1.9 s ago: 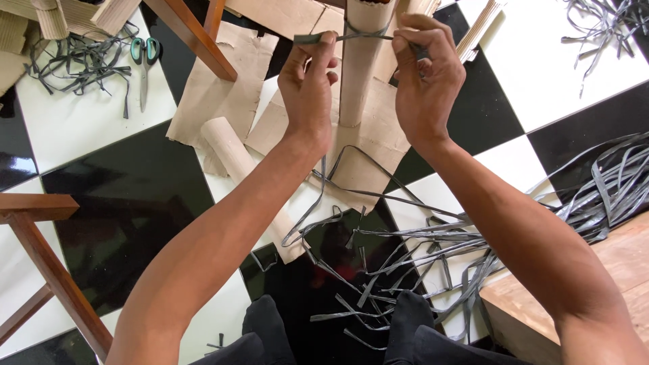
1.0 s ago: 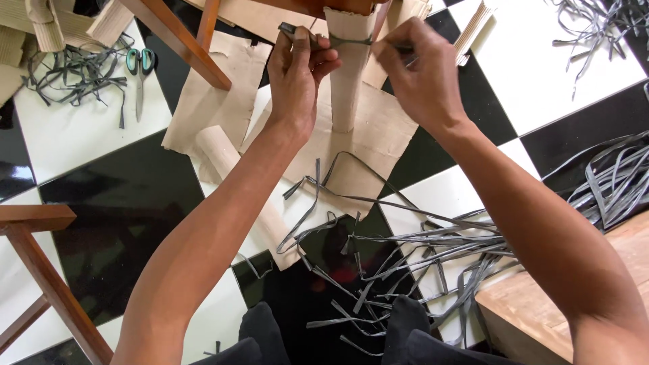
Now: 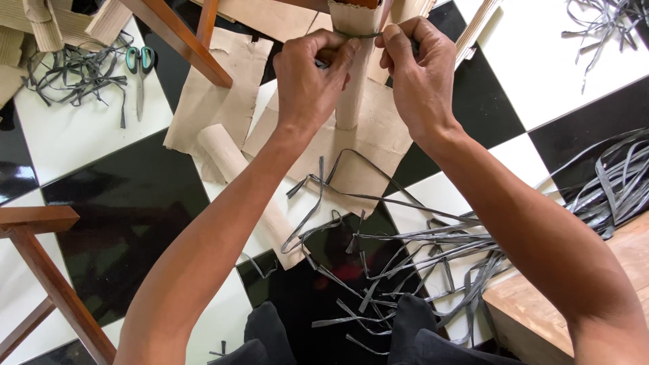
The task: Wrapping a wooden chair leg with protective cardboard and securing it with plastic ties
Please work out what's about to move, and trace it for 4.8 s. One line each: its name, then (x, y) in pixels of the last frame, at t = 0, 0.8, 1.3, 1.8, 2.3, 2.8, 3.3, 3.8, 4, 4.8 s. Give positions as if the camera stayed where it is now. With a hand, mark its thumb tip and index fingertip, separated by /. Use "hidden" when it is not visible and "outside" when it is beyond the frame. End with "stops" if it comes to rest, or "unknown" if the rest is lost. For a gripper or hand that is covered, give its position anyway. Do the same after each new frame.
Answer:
left hand: (361, 46)/(354, 56) (361, 48)/(363, 43) (359, 47)/(362, 40) (357, 51)/(359, 41) (359, 51)/(362, 48) (360, 56)/(358, 52) (352, 51)/(356, 59) (359, 61)/(352, 41) (359, 56)/(352, 52) (342, 65)/(336, 50)
right hand: (386, 33)/(380, 43) (372, 67)/(364, 73) (364, 55)/(367, 43) (370, 59)/(362, 48) (374, 48)/(377, 43) (364, 38)/(373, 35) (359, 55)/(358, 41) (358, 47)/(365, 49) (361, 43)/(367, 51) (386, 46)/(386, 44)

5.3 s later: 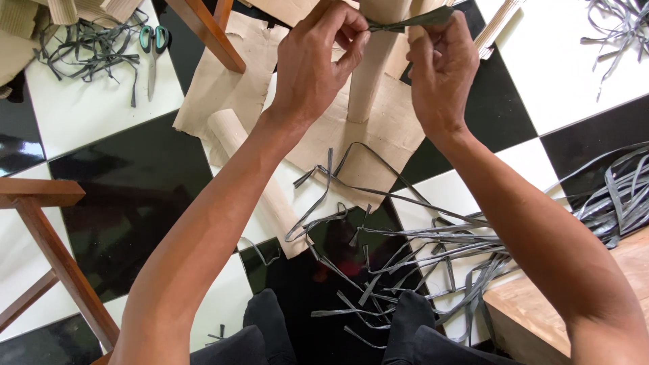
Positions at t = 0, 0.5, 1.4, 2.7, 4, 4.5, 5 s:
wide dark grey plastic tie: (383, 26) hidden hidden (395, 21) stops
thin grey plastic tie: (259, 251) (259, 251) (254, 242) hidden (361, 45) (366, 48) (372, 48)
left hand: (367, 38)/(362, 31) (294, 77)/(294, 70) (232, 234)/(227, 229) (327, 87)/(326, 73) (352, 63)/(346, 73) (360, 86)/(357, 89) (375, 93)/(372, 94)
right hand: (416, 34)/(420, 34) (403, 123)/(406, 125) (375, 166)/(380, 169) (441, 58)/(431, 71) (401, 62)/(407, 65) (394, 58)/(401, 59) (383, 53)/(390, 53)

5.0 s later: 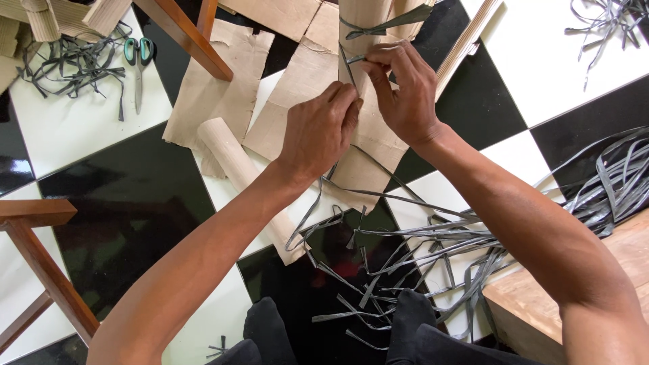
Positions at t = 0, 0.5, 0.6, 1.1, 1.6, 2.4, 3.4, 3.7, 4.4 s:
thin grey plastic tie: (346, 61) (345, 54) (344, 52) (367, 68) (370, 61) (364, 59) (366, 44) stops
left hand: (357, 101)/(354, 102) (370, 83)/(366, 86) (367, 76)/(363, 80) (361, 70)/(355, 69) (365, 68)/(371, 68) (364, 72)/(362, 71) (339, 49)/(343, 45) (346, 61)/(347, 55) (342, 54)/(345, 54)
right hand: (362, 60)/(369, 60) (366, 77)/(357, 74) (362, 75)/(356, 69) (363, 70)/(372, 67) (372, 67)/(380, 64) (367, 66)/(375, 67) (397, 37)/(409, 44) (404, 45)/(395, 40) (394, 36)/(399, 23)

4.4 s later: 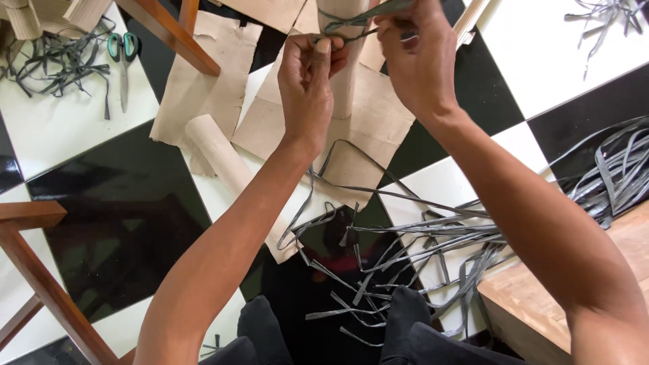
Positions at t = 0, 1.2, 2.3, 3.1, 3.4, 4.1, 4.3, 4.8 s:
left hand: (328, 45)/(332, 44) (352, 47)/(352, 50) (353, 48)/(355, 51) (356, 53)/(345, 53) (357, 54)/(356, 39) (355, 43)/(349, 38) (351, 42)/(343, 35) (339, 53)/(334, 45)
right hand: (383, 25)/(387, 10) (363, 51)/(357, 60) (356, 55)/(358, 66) (363, 51)/(359, 51) (361, 50)/(360, 43) (377, 43)/(375, 51) (378, 41)/(375, 50) (389, 53)/(385, 46)

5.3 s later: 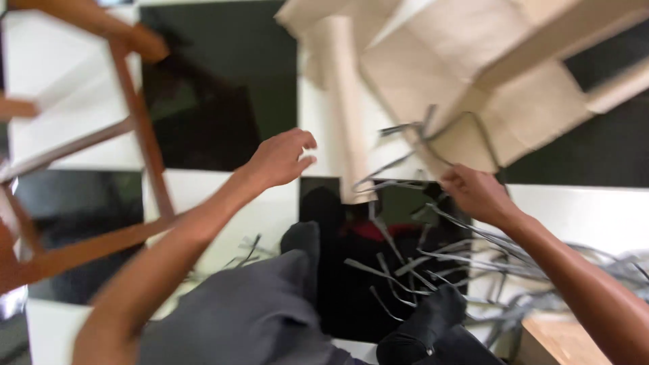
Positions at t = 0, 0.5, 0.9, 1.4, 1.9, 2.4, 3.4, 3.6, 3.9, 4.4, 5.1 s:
thin grey plastic tie: hidden (168, 266) (189, 260) (247, 234) (347, 189) (563, 93) outside outside outside (599, 14) (607, 27)
left hand: (309, 159)/(312, 148) (220, 264)/(203, 260) (194, 268)/(196, 271) (242, 251)/(242, 252) (398, 150)/(372, 170) (534, 98)/(501, 127) outside outside (538, 17)/(525, 29) (549, 51)/(542, 50) (575, 82)/(579, 79)
right hand: (444, 188)/(446, 181) (389, 198)/(393, 196) (378, 193)/(381, 191) (369, 186)/(373, 182) (411, 132)/(376, 151) (572, 72)/(536, 77) outside (633, 37)/outside (602, 70)/(607, 37) (591, 51)/(589, 42) (563, 56)/(573, 34)

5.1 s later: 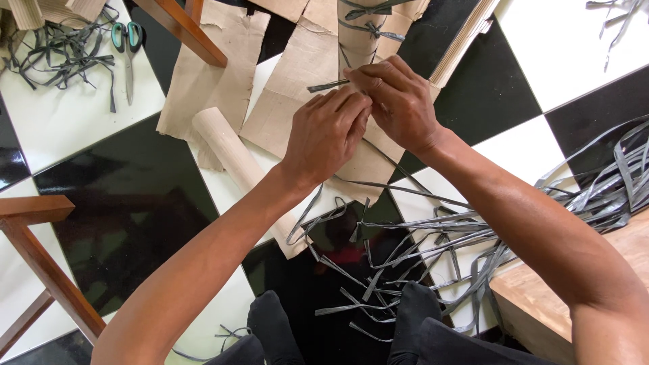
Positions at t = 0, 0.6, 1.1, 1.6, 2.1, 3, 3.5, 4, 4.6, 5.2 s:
thin grey plastic tie: (345, 73) (364, 72) (367, 70) (372, 54) (364, 52) (364, 48) (366, 50) (368, 52) (371, 56) (366, 51)
left hand: (366, 108)/(366, 105) (357, 79)/(350, 81) (354, 68)/(354, 73) (358, 73)/(360, 67) (332, 49)/(336, 53) (352, 54)/(342, 52) (365, 61)/(359, 60) (364, 59)/(367, 58) (365, 63)/(365, 64) (364, 63)/(356, 62)
right hand: (356, 87)/(346, 74) (372, 78)/(375, 76) (380, 74)/(386, 79) (421, 47)/(410, 53) (412, 25)/(400, 33) (380, 45)/(383, 58) (383, 56)/(377, 57) (370, 78)/(362, 82) (372, 65)/(373, 73) (373, 54)/(372, 68)

